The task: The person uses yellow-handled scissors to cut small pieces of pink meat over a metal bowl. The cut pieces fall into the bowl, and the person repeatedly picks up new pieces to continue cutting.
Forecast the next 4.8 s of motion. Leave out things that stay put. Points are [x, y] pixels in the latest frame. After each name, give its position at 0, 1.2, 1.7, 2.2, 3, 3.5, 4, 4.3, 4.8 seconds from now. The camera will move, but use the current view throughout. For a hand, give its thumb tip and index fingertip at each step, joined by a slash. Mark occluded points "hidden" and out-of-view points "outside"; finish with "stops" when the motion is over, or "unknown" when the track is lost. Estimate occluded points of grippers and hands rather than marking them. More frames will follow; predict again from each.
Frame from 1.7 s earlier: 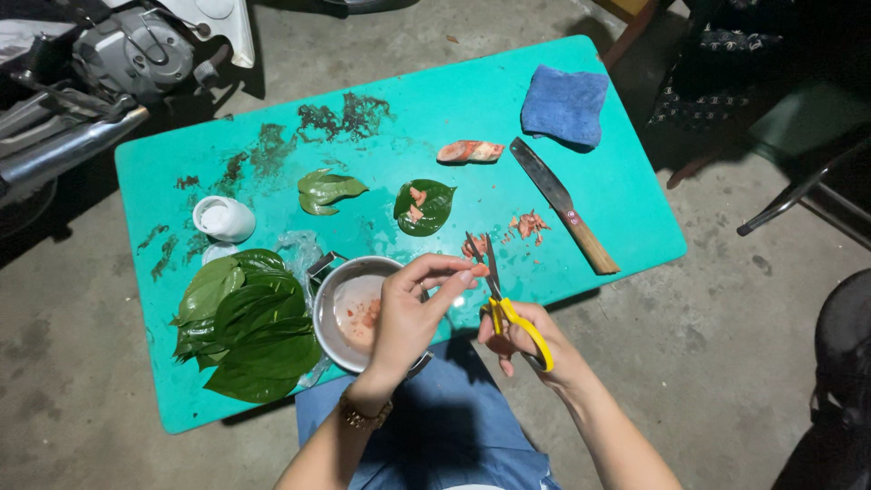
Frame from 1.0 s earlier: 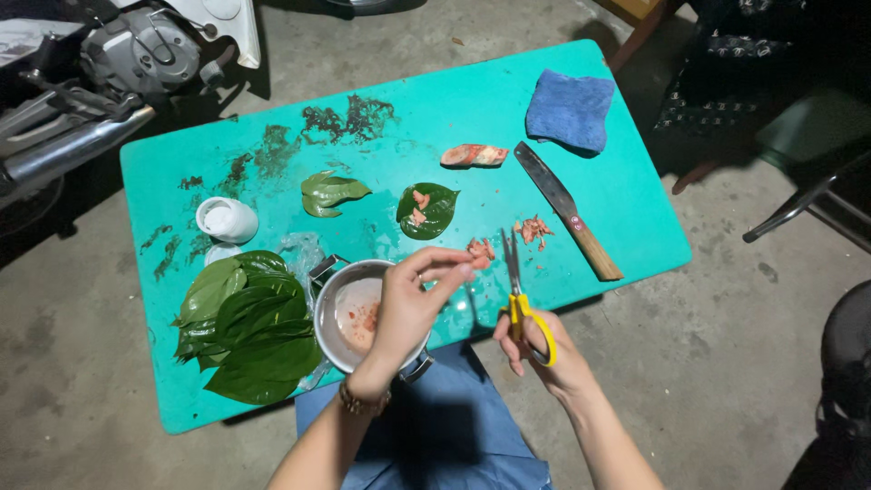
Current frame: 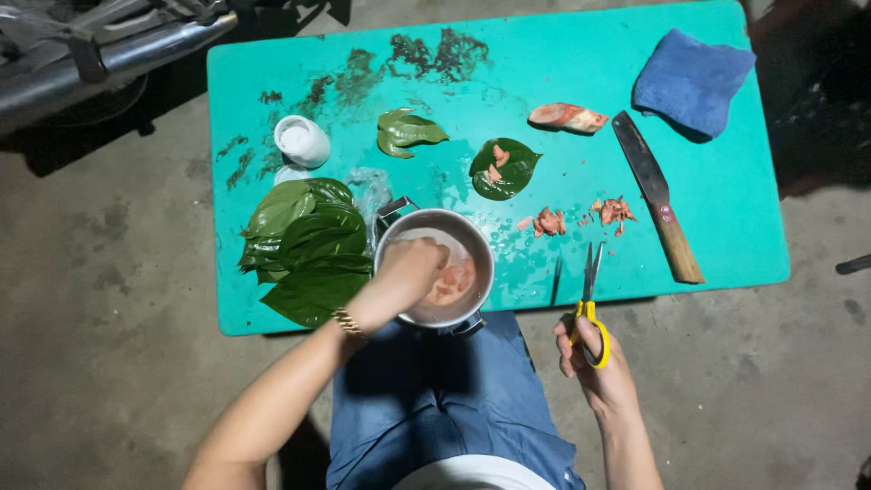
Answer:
yellow-handled scissors: [587, 306] [569, 309] [536, 318] [524, 293] [550, 279] [554, 279] [555, 280] [570, 297] [573, 293]
small pink meat piece: hidden hidden hidden [509, 231] [554, 243] [559, 239] [561, 240] [566, 244] [574, 256]
left hand: [440, 264]/[442, 262] [459, 248]/[464, 237] [439, 245]/[443, 235] [487, 239]/[493, 232] [541, 250]/[545, 251] [539, 248]/[544, 249] [543, 251]/[550, 250] [551, 247]/[556, 248] [555, 254]/[556, 256]
right hand: [583, 319]/[560, 329] [564, 325]/[542, 338] [530, 340]/[515, 340] [511, 326]/[500, 307] [549, 309]/[527, 302] [555, 311]/[534, 308] [556, 307]/[530, 302] [567, 334]/[545, 321] [577, 328]/[552, 321]

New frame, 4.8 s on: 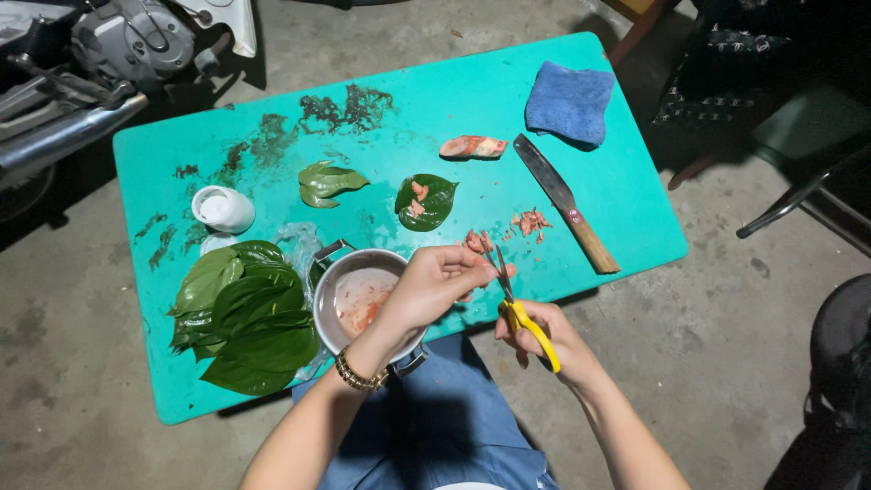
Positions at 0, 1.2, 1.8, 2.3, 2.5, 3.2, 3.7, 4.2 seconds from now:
right hand: [520, 336]/[501, 335] [515, 322]/[490, 321] [515, 321]/[493, 325] [512, 318]/[493, 325] [511, 318]/[492, 324] [527, 344]/[510, 338] [520, 342]/[500, 333] [518, 341]/[509, 335]

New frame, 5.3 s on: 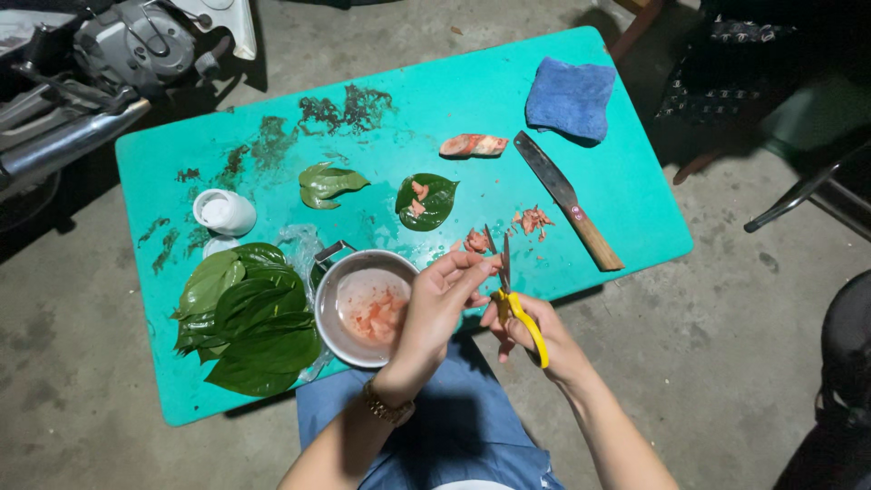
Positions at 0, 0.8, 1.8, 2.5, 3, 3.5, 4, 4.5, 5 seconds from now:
small pink meat piece: [497, 260] [493, 262] [495, 278] [492, 274] [492, 273] [492, 265] [490, 267] stops
left hand: [483, 268]/[487, 265] [482, 270]/[487, 268] [487, 281]/[490, 284] [488, 277]/[487, 279] [486, 276]/[485, 279] [479, 272]/[484, 269] [476, 272]/[483, 273] stops
right hand: [507, 323]/[489, 322] [511, 323]/[493, 326] [526, 348]/[505, 340] [515, 342]/[512, 339] [508, 340]/[512, 340] [520, 327]/[480, 314] [510, 325]/[480, 323] [500, 325]/[480, 325] [508, 329]/[487, 331]

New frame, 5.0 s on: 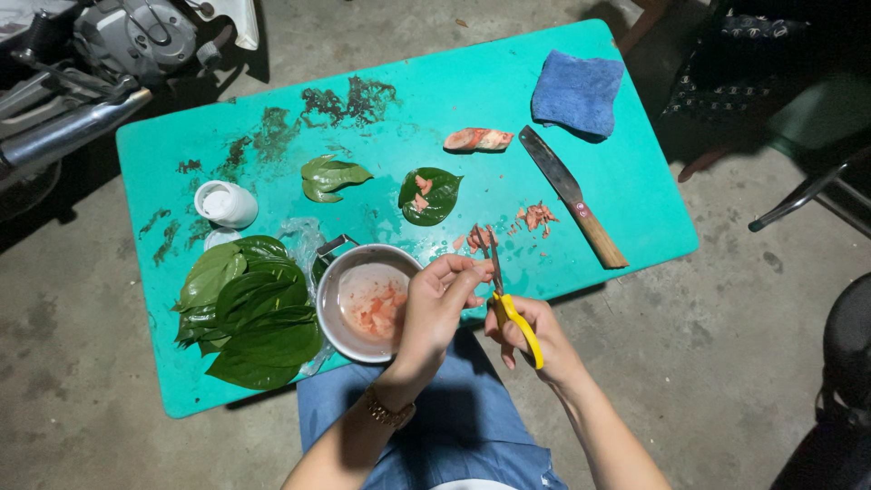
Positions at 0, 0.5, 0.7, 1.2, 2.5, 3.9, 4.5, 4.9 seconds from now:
yellow-handled scissors: [502, 297] [505, 306] [515, 307] [513, 308] [539, 305] [531, 319] [508, 328] [504, 331]
left hand: [477, 271]/[481, 272] [481, 271]/[486, 266] [483, 277]/[491, 274] [491, 282]/[493, 281] [479, 243]/[468, 242] [403, 282]/[406, 269] [391, 285]/[397, 279] [398, 293]/[405, 280]
right hand: [512, 328]/[491, 330] [514, 336]/[485, 332] [522, 344]/[500, 336] [517, 343]/[500, 337] [543, 324]/[516, 333] [528, 337]/[509, 345] [504, 346]/[490, 351] [500, 353]/[486, 359]

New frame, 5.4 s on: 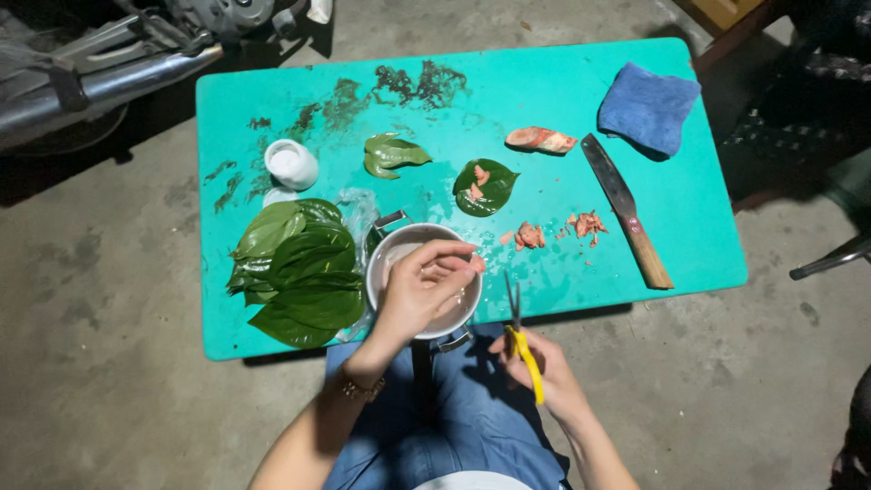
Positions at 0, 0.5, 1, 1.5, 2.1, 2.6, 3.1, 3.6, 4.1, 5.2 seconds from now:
yellow-handled scissors: [519, 335] [516, 305] [515, 298] [514, 299] [522, 298] [520, 300] [522, 316] [516, 300] [534, 301] [542, 302]
small pink meat piece: [478, 263] [508, 260] [509, 260] [509, 262] [510, 262] [507, 261] [509, 262] [513, 257] [523, 259] [519, 250]
left hand: [472, 274]/[472, 253] [499, 274]/[494, 259] [504, 276]/[501, 248] [503, 279]/[501, 252] [505, 276]/[505, 251] [503, 274]/[500, 253] [501, 269]/[508, 251] [504, 268]/[502, 256] [515, 266]/[512, 256] [509, 258]/[513, 242]
right hand: [506, 365]/[498, 350] [512, 333]/[492, 328] [514, 323]/[489, 320] [512, 326]/[491, 320] [526, 328]/[508, 329] [525, 330]/[510, 330] [532, 342]/[502, 345] [510, 330]/[490, 316] [536, 336]/[514, 329] [541, 331]/[513, 324]

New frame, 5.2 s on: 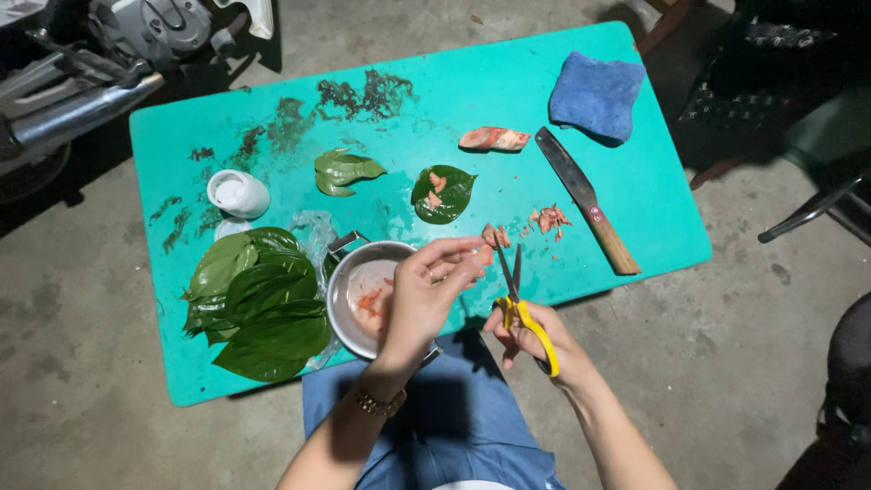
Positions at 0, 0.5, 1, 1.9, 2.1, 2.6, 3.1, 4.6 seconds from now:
yellow-handled scissors: [516, 302] [500, 294] [498, 294] [503, 299] [505, 301] [501, 300] [509, 315] [514, 303]
small pink meat piece: [486, 253] [490, 259] [486, 260] [484, 265] [485, 267] [481, 266] [485, 253] [489, 271]
left hand: [477, 262]/[479, 245] [480, 266]/[477, 259] [476, 269]/[471, 265] [479, 271]/[475, 268] [479, 273]/[477, 266] [478, 271]/[475, 263] [475, 260]/[481, 245] [485, 274]/[483, 265]
right hand: [517, 333]/[491, 327] [508, 321]/[480, 324] [497, 326]/[477, 321] [512, 333]/[498, 332] [511, 335]/[501, 334] [506, 332]/[497, 333] [512, 349]/[491, 340] [515, 339]/[511, 335]

